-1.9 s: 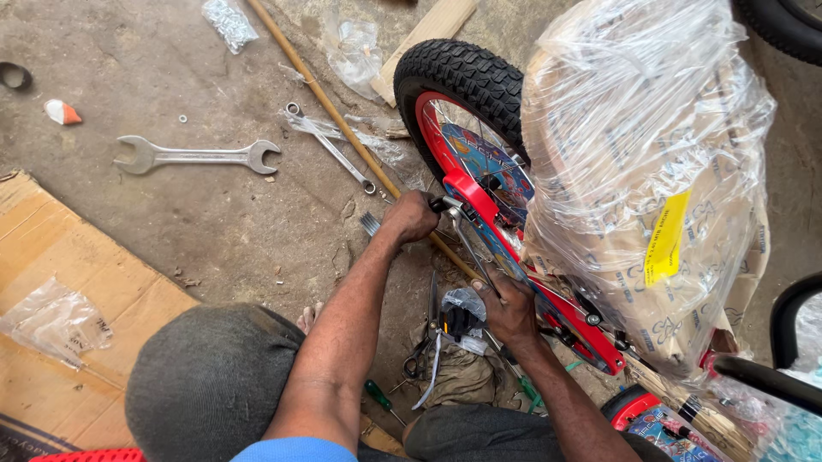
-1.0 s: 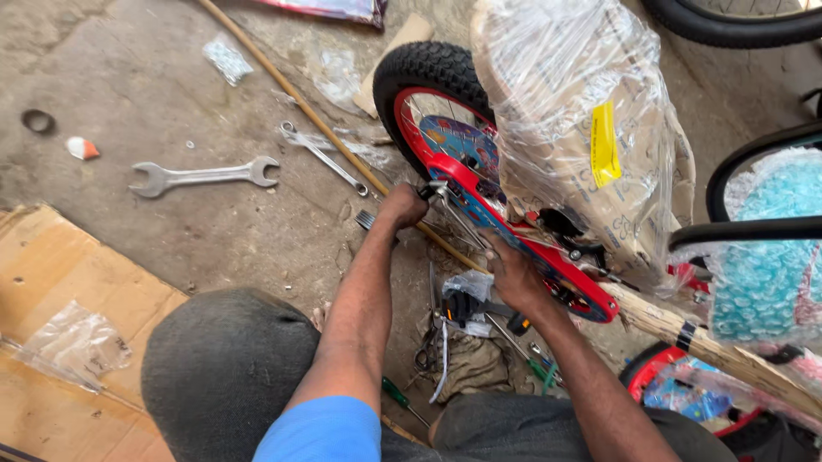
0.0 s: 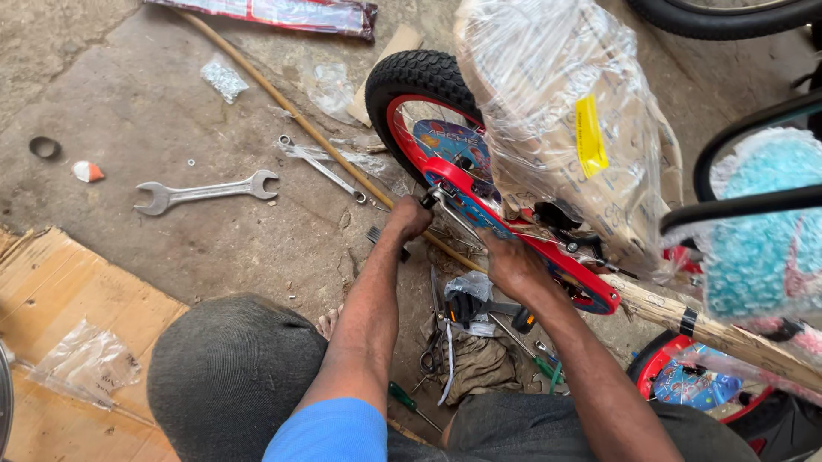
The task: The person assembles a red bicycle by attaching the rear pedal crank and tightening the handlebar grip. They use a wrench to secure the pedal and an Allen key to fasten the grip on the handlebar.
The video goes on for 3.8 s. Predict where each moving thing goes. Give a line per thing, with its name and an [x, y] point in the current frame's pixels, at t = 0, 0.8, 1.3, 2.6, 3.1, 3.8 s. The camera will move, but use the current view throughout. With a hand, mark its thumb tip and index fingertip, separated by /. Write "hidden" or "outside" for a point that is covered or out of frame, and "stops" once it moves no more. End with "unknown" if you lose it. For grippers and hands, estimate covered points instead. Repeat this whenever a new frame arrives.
red children's bicycle: [584, 205] [584, 205] [563, 242] [590, 173] [609, 169] [612, 151]
silver ring spanner: [461, 221] [450, 217] [437, 231] [464, 268] [451, 251] [431, 235]
black training wheel with bracket: [392, 236] [396, 226] [471, 260] stops
left hand: [427, 212]/[421, 214] [400, 174]/[391, 165] [518, 104]/[497, 74] [529, 152]/[545, 142] [537, 166]/[556, 156] [549, 168]/[566, 159]
right hand: [500, 253]/[483, 234] [470, 249]/[468, 234] [460, 262]/[454, 249] [453, 282]/[449, 272] [436, 247]/[435, 244] [399, 216]/[394, 217]

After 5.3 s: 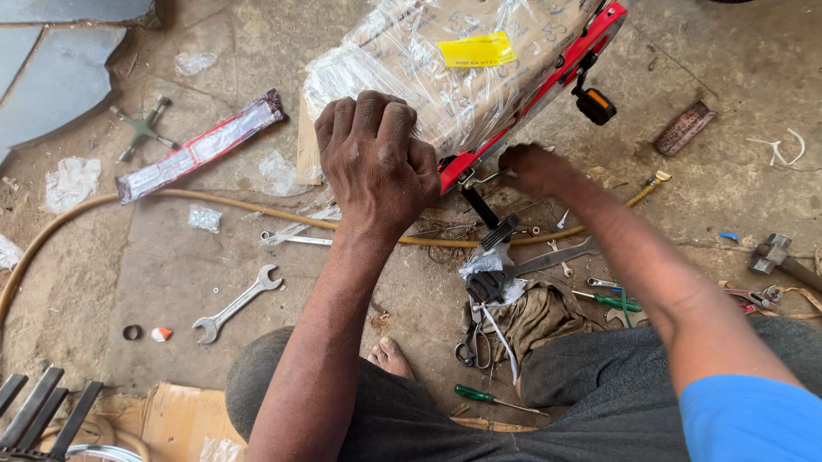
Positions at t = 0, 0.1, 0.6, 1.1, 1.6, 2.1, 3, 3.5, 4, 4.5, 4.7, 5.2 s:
red children's bicycle: [495, 77] [493, 77] [492, 91] [495, 100] [498, 85] [494, 88] stops
silver ring spanner: [495, 176] [496, 168] [481, 185] [461, 206] [441, 228] stops
black training wheel with bracket: [492, 223] [492, 223] [492, 223] [492, 223] [492, 223] [492, 223] [492, 223] [492, 223] [492, 223] [492, 223] [492, 223] [480, 209]
rectangular metal plate with hole: hidden hidden hidden hidden hidden hidden [463, 181] [463, 181] [463, 181] [463, 181] [462, 182] [483, 218]
left hand: [403, 143]/[408, 124] [404, 143]/[406, 124] [403, 137]/[406, 121] [414, 146]/[420, 128] [415, 141]/[420, 127] [417, 142]/[410, 134] stops
right hand: [495, 184]/[504, 172] [492, 176]/[506, 172] [424, 251]/[421, 252] [484, 183]/[474, 190] [480, 171]/[472, 174] [466, 194]/[478, 185] [469, 185]/[465, 186] [474, 189]/[468, 188] [474, 190]/[467, 189] [456, 200]/[475, 176] [453, 193]/[469, 177] [483, 203]/[491, 188]

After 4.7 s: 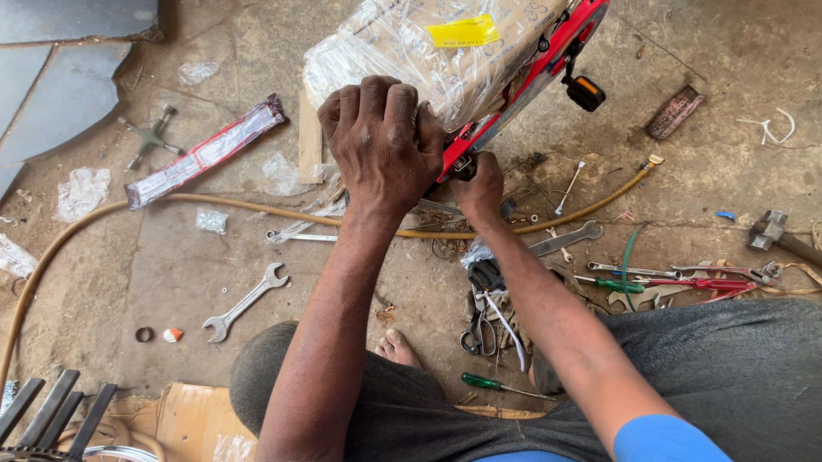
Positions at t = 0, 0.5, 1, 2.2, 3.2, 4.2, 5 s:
red children's bicycle: [485, 59] [485, 55] [494, 56] [492, 61] [476, 38] [491, 33] [508, 33]
silver ring spanner: [439, 207] [439, 207] [439, 207] [439, 207] hidden [493, 138] [500, 139]
black training wheel with bracket: [501, 205] [481, 191] [510, 225] [535, 197] stops
small square axle washer: hidden hidden hidden [463, 169] [490, 221] stops
rectangular metal plate with hole: [462, 164] [485, 202] hidden [549, 202] stops
left hand: [421, 110]/[408, 102] [419, 108]/[408, 101] [421, 109]/[414, 100] [414, 107]/[407, 100] [414, 103]/[406, 94] [417, 103]/[405, 99] [399, 100]/[397, 93]
right hand: [454, 176]/[468, 159] [484, 187]/[491, 172] [509, 208]/[504, 202] [467, 171]/[466, 164] [435, 209]/[436, 209] [510, 145]/[519, 130] [511, 143]/[524, 125]

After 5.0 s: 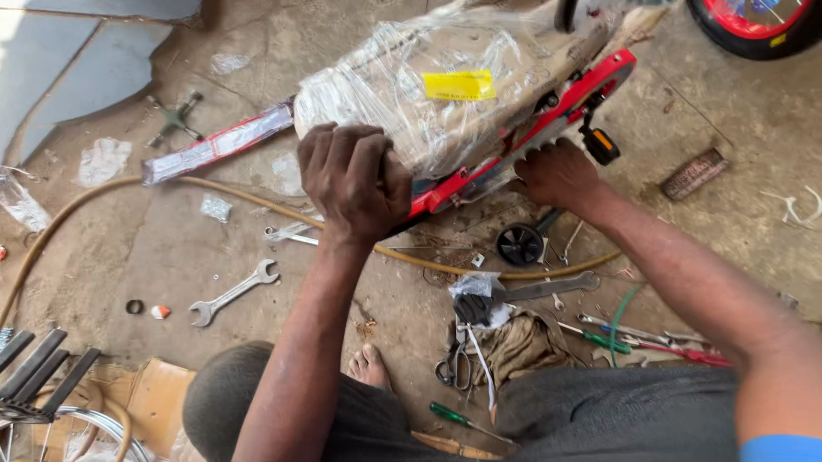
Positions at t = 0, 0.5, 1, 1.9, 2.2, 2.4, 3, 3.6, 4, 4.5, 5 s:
red children's bicycle: [501, 103] [504, 103] [494, 74] [509, 167] [495, 147] [504, 149] [526, 151] [506, 151] [508, 152] [510, 163] [501, 162]
silver ring spanner: [495, 189] [494, 176] [494, 162] [482, 233] [470, 230] [477, 230] [475, 227] [460, 228] [459, 238] [462, 240] [458, 232]
left hand: [383, 149]/[382, 142] [380, 154]/[381, 147] [377, 149]/[378, 139] [328, 159]/[335, 154] [412, 186]/[402, 147] [429, 235]/[439, 217] [450, 218]/[429, 201] [440, 189]/[436, 169] [441, 183]/[437, 180] [443, 206]/[438, 194] [439, 211]/[431, 181]
right hand: [513, 188]/[529, 171] [503, 184]/[519, 168] [527, 170]/[544, 167] [498, 233]/[520, 229] [493, 237]/[508, 230] [491, 235]/[507, 231] [492, 232]/[506, 229] [479, 238]/[486, 231] [477, 242]/[484, 238] [476, 248]/[486, 234] [476, 239]/[486, 234]

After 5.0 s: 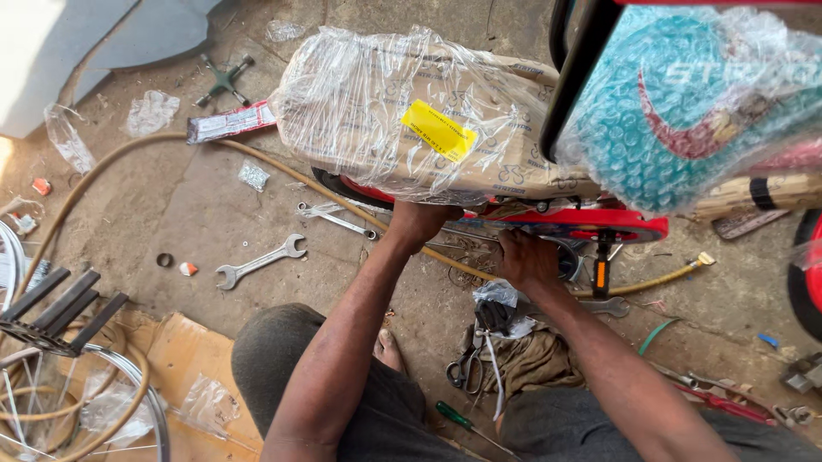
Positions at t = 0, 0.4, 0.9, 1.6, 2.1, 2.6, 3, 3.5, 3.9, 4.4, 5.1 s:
red children's bicycle: [527, 173] [531, 158] [537, 171] [536, 179] [535, 176] [535, 159] [549, 192] [528, 182] [517, 170] [498, 148] [494, 137]
silver ring spanner: [475, 237] [475, 225] [475, 228] [485, 232] [485, 232] [477, 242] [474, 342] stops
small square axle washer: [501, 270] [501, 270] [501, 270] [501, 270] [501, 270] [501, 270] [501, 270] [501, 270] [508, 277] [497, 255] [468, 216]
left hand: [459, 214]/[455, 184] [463, 185]/[460, 179] [469, 200]/[464, 181] [468, 213]/[466, 199] [467, 215]/[464, 198] [473, 193]/[464, 183] [465, 228]/[458, 209] [361, 110]/[327, 79] [414, 127]/[366, 81] [442, 145]/[398, 117] [458, 160]/[427, 126]
right hand: [493, 246]/[504, 242] [494, 248]/[506, 246] [494, 247]/[516, 253] [511, 245]/[516, 236] [508, 244]/[517, 239] [510, 263]/[520, 261] [532, 303]/[535, 309] [577, 257]/[588, 253] [507, 267]/[513, 261] [492, 247]/[500, 242] [473, 217]/[478, 215]

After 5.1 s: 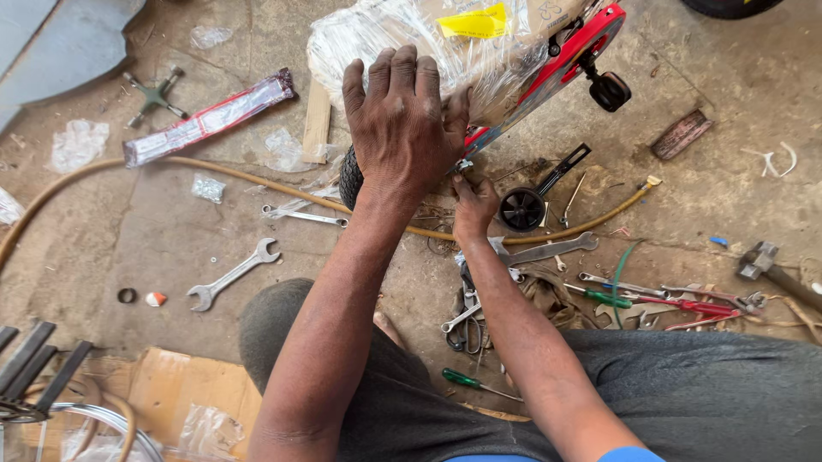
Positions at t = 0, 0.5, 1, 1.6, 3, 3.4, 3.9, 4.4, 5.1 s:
red children's bicycle: [495, 58] [496, 54] [500, 56] [506, 61] [497, 74] [497, 63] [496, 71] [489, 73] [486, 81]
black training wheel with bracket: [532, 198] [532, 198] [532, 198] [537, 201] [488, 221] [487, 207] [498, 193] [516, 188] [516, 188]
small square axle washer: [464, 166] [466, 161] [469, 160] [481, 158] hidden hidden hidden hidden hidden
left hand: [460, 91]/[422, 59] [462, 93]/[424, 58] [461, 94]/[427, 61] [457, 102]/[428, 67] [454, 112]/[436, 70] [455, 111]/[438, 68] [457, 109]/[444, 72] [452, 114]/[444, 76] [451, 113]/[443, 77]
right hand: [458, 177]/[463, 174] [470, 169]/[471, 153] [461, 166]/[466, 161] [534, 196]/[544, 194] [474, 239]/[495, 210] [482, 219]/[488, 201] [484, 201]/[496, 180] [570, 218]/[573, 211] [555, 233]/[562, 217]

